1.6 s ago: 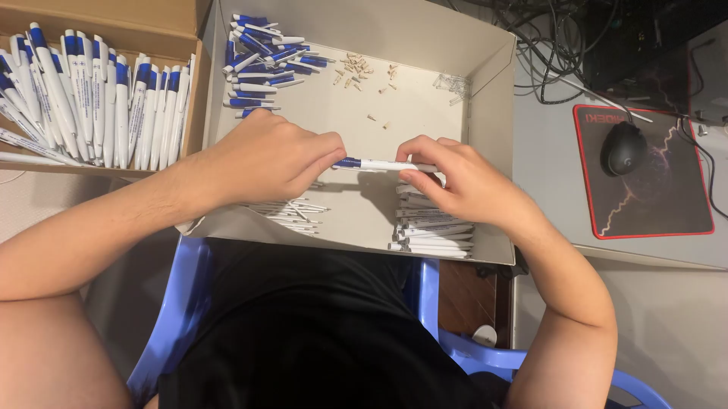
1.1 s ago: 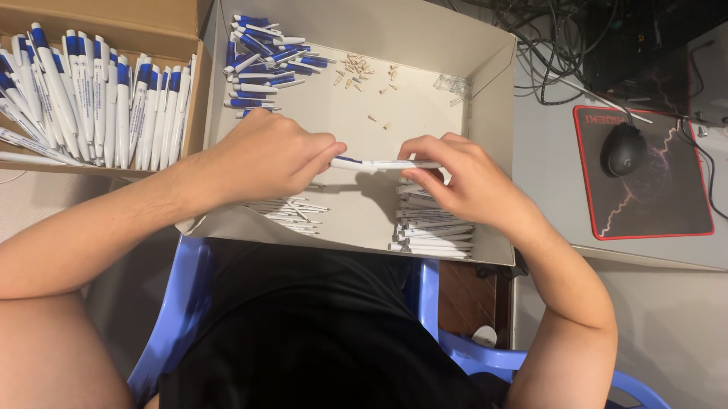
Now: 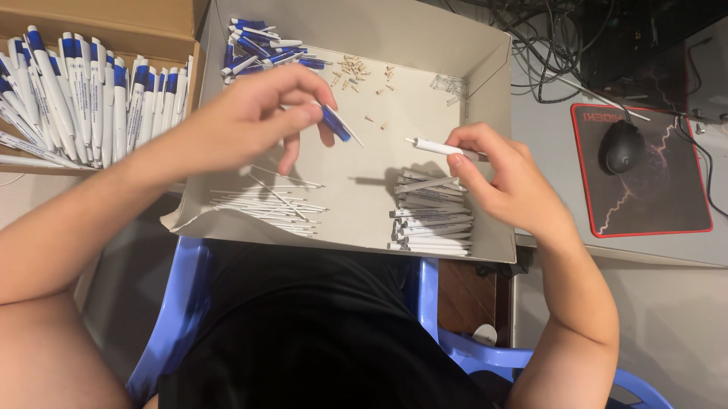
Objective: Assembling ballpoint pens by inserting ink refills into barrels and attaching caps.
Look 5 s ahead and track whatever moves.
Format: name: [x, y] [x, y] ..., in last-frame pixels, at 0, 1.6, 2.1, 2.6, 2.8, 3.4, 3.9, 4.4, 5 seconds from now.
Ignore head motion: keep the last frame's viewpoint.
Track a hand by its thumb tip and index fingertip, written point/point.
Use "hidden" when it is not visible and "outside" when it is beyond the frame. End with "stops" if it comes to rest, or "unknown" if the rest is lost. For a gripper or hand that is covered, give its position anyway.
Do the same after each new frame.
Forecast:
white pen barrel: [448, 150] [440, 164] [438, 164] [437, 163] [438, 162] [442, 164] [455, 166] [439, 148] [429, 147]
thin white ink refill: [409, 140] [401, 154] [399, 155] [399, 154] [396, 153] [386, 157] [357, 147] [360, 158] [345, 157]
right hand: [454, 159]/[450, 151] [445, 172]/[439, 166] [443, 174]/[436, 165] [445, 171]/[440, 164] [445, 170]/[442, 163] [447, 171]/[445, 163] [461, 174]/[458, 164] [429, 172]/[425, 148] [435, 145]/[420, 144]

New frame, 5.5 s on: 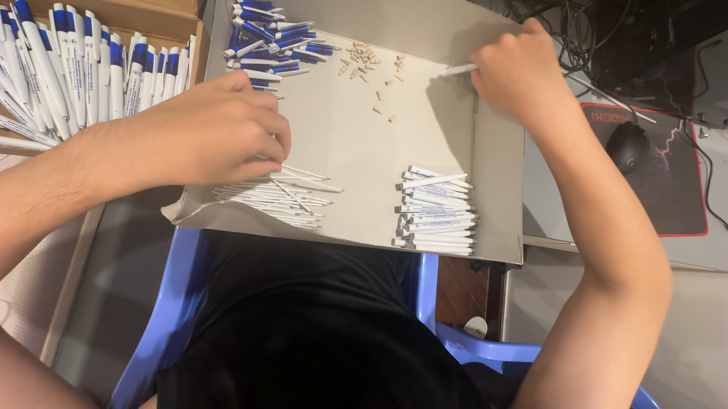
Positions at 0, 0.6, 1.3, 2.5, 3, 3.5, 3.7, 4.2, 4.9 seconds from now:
white pen barrel: [464, 69] [465, 70] [442, 187] hidden hidden hidden hidden hidden hidden
blue and white pen cap: hidden hidden hidden [171, 46] [175, 24] outside [317, 89] [347, 120] [351, 122]
white pen barrel: hidden hidden hidden [163, 108] [209, 76] [290, 20] [398, 110] [397, 127] [401, 132]
left hand: [278, 166]/[264, 170] [241, 156]/[213, 172] [181, 40]/[180, 34] [172, 55]/[168, 42] unknown
right hand: [488, 67]/[499, 80] [483, 72]/[498, 67] [450, 194]/[455, 189] [446, 228]/[449, 219] [445, 219]/[451, 212] [450, 155]/[441, 133] [443, 139]/[438, 78] [422, 127]/[411, 139] [420, 135]/[409, 150]

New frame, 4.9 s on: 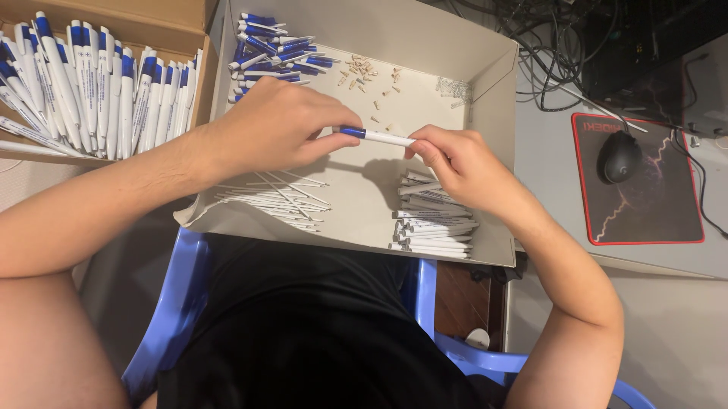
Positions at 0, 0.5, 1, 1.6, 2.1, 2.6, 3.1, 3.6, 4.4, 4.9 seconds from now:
left hand: [352, 140]/[353, 133] [353, 141]/[364, 146] [356, 149]/[363, 127] [353, 139]/[359, 131] stops
right hand: [417, 144]/[406, 159] [417, 145]/[404, 156] [421, 139]/[405, 150] [423, 136]/[407, 148] [420, 140]/[407, 140] [413, 148]/[406, 135] [415, 150]/[409, 142] stops

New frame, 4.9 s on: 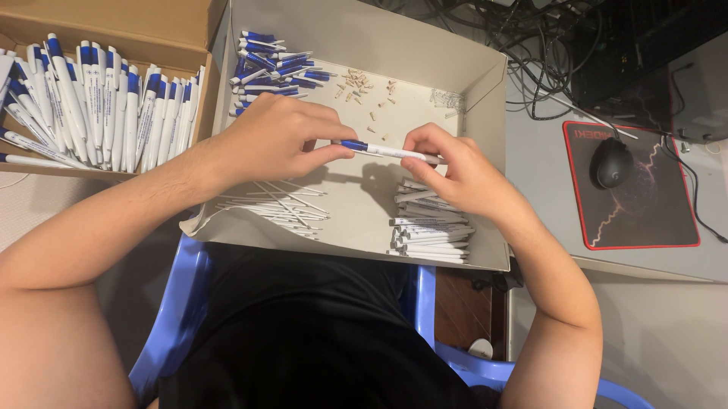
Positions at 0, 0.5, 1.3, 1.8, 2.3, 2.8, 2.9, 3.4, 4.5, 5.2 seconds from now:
blue and white pen cap: [354, 145] [353, 145] [355, 144] [356, 145] [358, 141] [353, 133] [352, 131] [351, 129] [369, 50] [382, 59]
white pen barrel: [404, 153] [402, 155] [406, 155] [407, 157] [410, 158] [407, 152] [407, 152] [409, 154] [430, 156] [427, 161]
left hand: [350, 150]/[356, 142] [350, 151]/[356, 143] [348, 149]/[356, 141] [349, 149]/[356, 142] [349, 147]/[359, 137] [346, 139]/[361, 128] [344, 137]/[360, 125] [339, 135]/[358, 124] [338, 58]/[364, 46] [336, 49]/[356, 56]
right hand: [407, 160]/[402, 152] [410, 158]/[401, 161] [409, 160]/[398, 152] [407, 167]/[402, 154] [410, 162]/[400, 155] [412, 161]/[405, 153] [412, 161]/[405, 153] [412, 162]/[405, 154] [435, 165]/[431, 158] [432, 168]/[427, 162]

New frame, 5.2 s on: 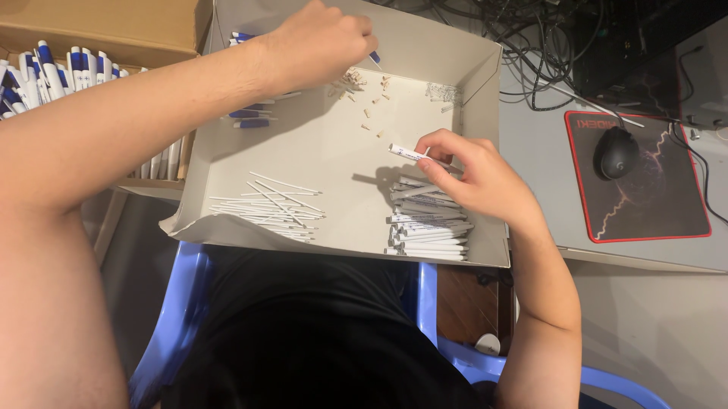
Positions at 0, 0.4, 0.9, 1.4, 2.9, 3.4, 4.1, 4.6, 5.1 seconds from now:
blue and white pen cap: [373, 55] [369, 56] [360, 65] [368, 71] hidden hidden hidden hidden hidden
white pen barrel: [419, 158] [418, 158] [419, 159] [420, 159] [420, 163] [421, 162] [419, 162] [428, 161] [447, 159]
thin white ink refill: hidden hidden hidden hidden hidden hidden hidden [373, 155] [350, 149]
left hand: [326, 47]/[347, 53] [320, 46]/[336, 55] [319, 54]/[337, 66] [362, 81]/[365, 71] [220, 40]/[230, 51] [283, 76]/[275, 72] [368, 159]/[365, 168] [340, 151]/[345, 156] [289, 143]/[302, 147]
right hand: [424, 165]/[420, 159] [423, 165]/[419, 159] [423, 166]/[419, 162] [423, 165]/[418, 160] [422, 169]/[418, 164] [424, 169]/[420, 163] [418, 168]/[416, 162] [430, 165]/[416, 156] [447, 164]/[436, 154]

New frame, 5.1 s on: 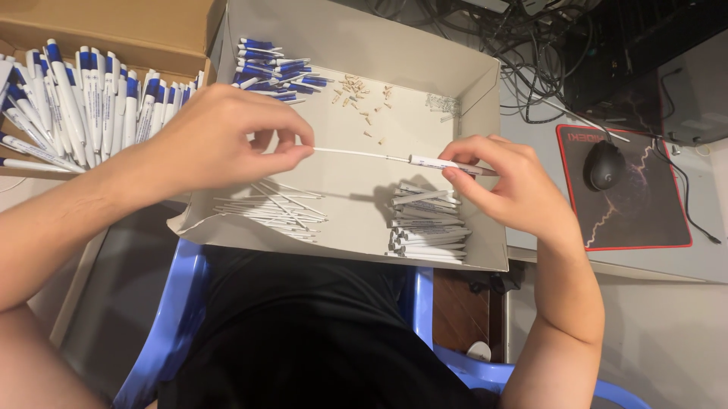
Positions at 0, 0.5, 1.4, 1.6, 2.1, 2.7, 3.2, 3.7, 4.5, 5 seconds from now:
white pen barrel: [450, 166] [435, 197] [430, 220] hidden hidden hidden hidden hidden hidden hidden
thin white ink refill: [358, 153] [339, 155] [340, 166] [347, 168] [350, 162] [293, 170] hidden hidden [281, 168] [281, 168]
small metal spring: [397, 159] [374, 162] [374, 175] [383, 177] [392, 169] hidden hidden hidden hidden hidden
left hand: [300, 145]/[312, 149] [276, 143]/[289, 147] [279, 153]/[292, 156] [287, 153]/[300, 157] [290, 152]/[303, 155] [257, 159]/[249, 164] [297, 167]/[268, 166] [421, 297]/[405, 283] [202, 50]/[193, 54] [199, 76]/[201, 70]
right hand: [450, 171]/[440, 161] [444, 200]/[440, 198] [432, 228]/[436, 222] [421, 197]/[418, 183] [407, 172]/[396, 174] [471, 92]/[482, 109] [422, 75]/[446, 90] [194, 126]/[188, 135] [415, 130]/[427, 148] [415, 170]/[423, 181]

